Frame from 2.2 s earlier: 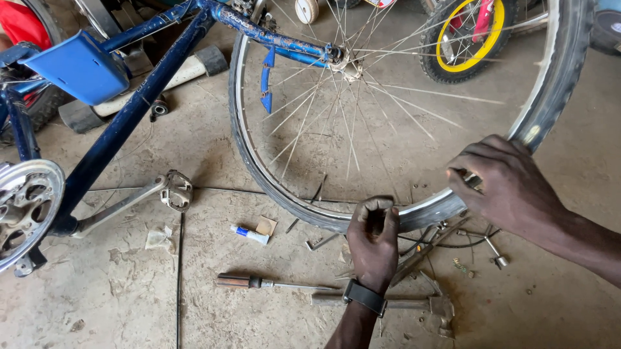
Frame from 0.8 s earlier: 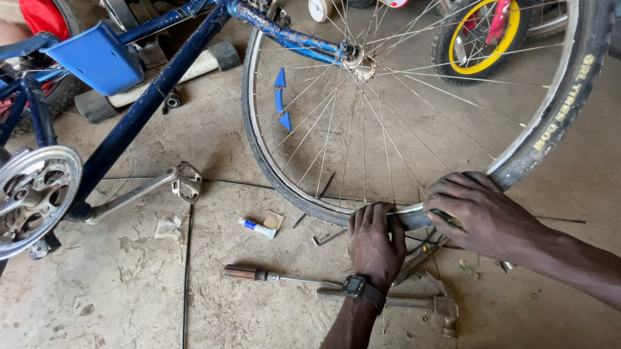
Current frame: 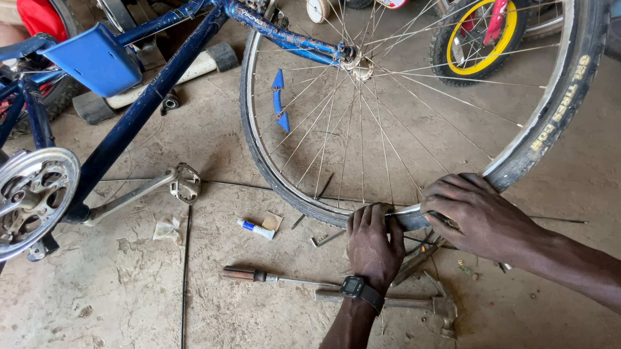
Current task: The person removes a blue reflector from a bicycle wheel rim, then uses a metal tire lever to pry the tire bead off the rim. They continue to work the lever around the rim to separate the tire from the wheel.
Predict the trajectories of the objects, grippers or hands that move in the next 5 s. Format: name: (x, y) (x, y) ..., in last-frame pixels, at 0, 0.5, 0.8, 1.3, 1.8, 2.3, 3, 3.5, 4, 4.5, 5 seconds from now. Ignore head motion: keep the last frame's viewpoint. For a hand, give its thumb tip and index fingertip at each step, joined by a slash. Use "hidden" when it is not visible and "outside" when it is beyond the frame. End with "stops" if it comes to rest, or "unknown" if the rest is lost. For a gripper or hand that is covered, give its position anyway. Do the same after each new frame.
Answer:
right hand: (426, 219)/(424, 216) (426, 219)/(423, 215) (426, 220)/(423, 215) (425, 219)/(422, 215) (425, 221)/(421, 215) (425, 220)/(421, 215) (422, 220)/(419, 216) (421, 215)/(414, 210) (430, 195)/(415, 190) (424, 201)/(414, 200) (418, 206)/(408, 205)

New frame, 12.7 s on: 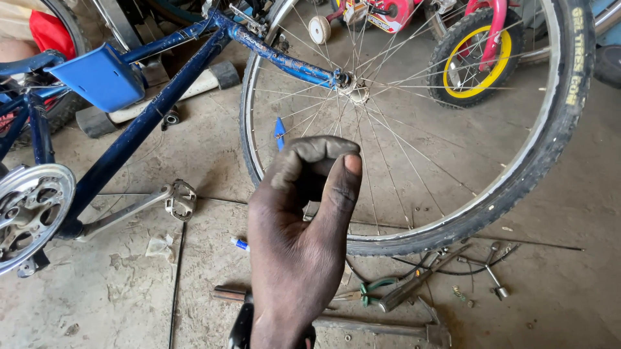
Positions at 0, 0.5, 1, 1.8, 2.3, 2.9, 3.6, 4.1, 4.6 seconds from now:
left hand: (354, 162)/(355, 165) (442, 206)/(408, 147) (398, 213)/(382, 180) (394, 251)/(374, 235) (393, 251)/(373, 236) (391, 249)/(374, 236) (393, 255)/(375, 237) (386, 263)/(379, 235) (386, 263)/(380, 236)

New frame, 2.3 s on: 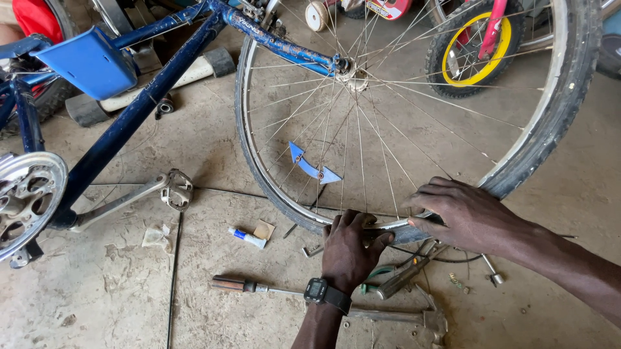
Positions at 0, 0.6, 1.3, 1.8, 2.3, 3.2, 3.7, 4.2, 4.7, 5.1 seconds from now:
left hand: (395, 237)/(375, 223) (393, 236)/(375, 223) (394, 241)/(376, 224) (387, 249)/(380, 222) stops
right hand: (411, 223)/(413, 216) (410, 223)/(405, 209) (409, 227)/(407, 216) (406, 250)/(403, 224) stops

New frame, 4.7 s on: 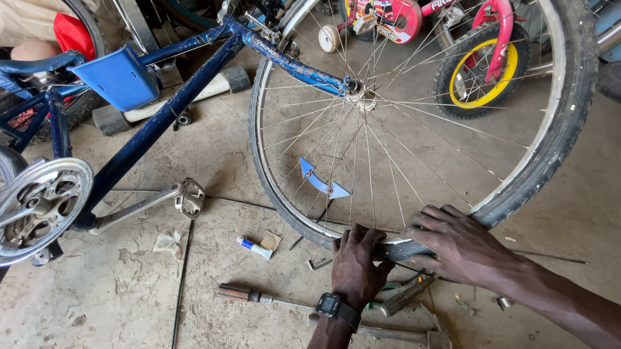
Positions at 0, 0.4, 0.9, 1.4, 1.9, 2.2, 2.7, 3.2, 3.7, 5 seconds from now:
left hand: (391, 264)/(383, 239) (390, 264)/(383, 239) (392, 264)/(385, 239) (391, 265)/(384, 238) (377, 263)/(372, 220) (385, 263)/(382, 232) (393, 257)/(397, 232) (388, 256)/(394, 234) (394, 254)/(392, 230) (405, 257)/(397, 243)
right hand: (409, 261)/(413, 244) (409, 262)/(410, 242) (408, 264)/(405, 240) (406, 265)/(407, 241) (441, 254)/(418, 224) (404, 261)/(409, 241) (411, 251)/(416, 238) (409, 255)/(416, 243) (411, 266)/(414, 242) (418, 255)/(422, 238)

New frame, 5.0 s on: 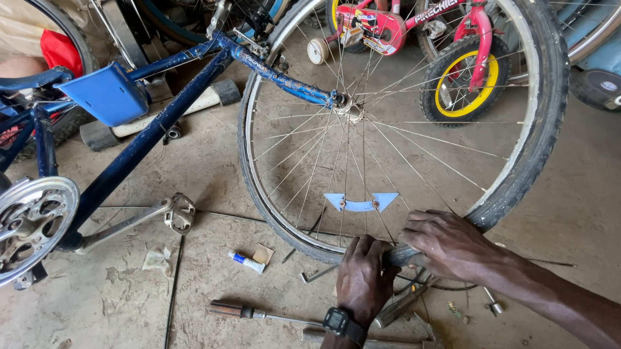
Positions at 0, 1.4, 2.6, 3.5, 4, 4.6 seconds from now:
left hand: (396, 266)/(388, 253) (400, 271)/(399, 249) stops
right hand: (409, 264)/(412, 247) (414, 267)/(411, 246) (399, 265)/(400, 245) (408, 261)/(407, 248) stops

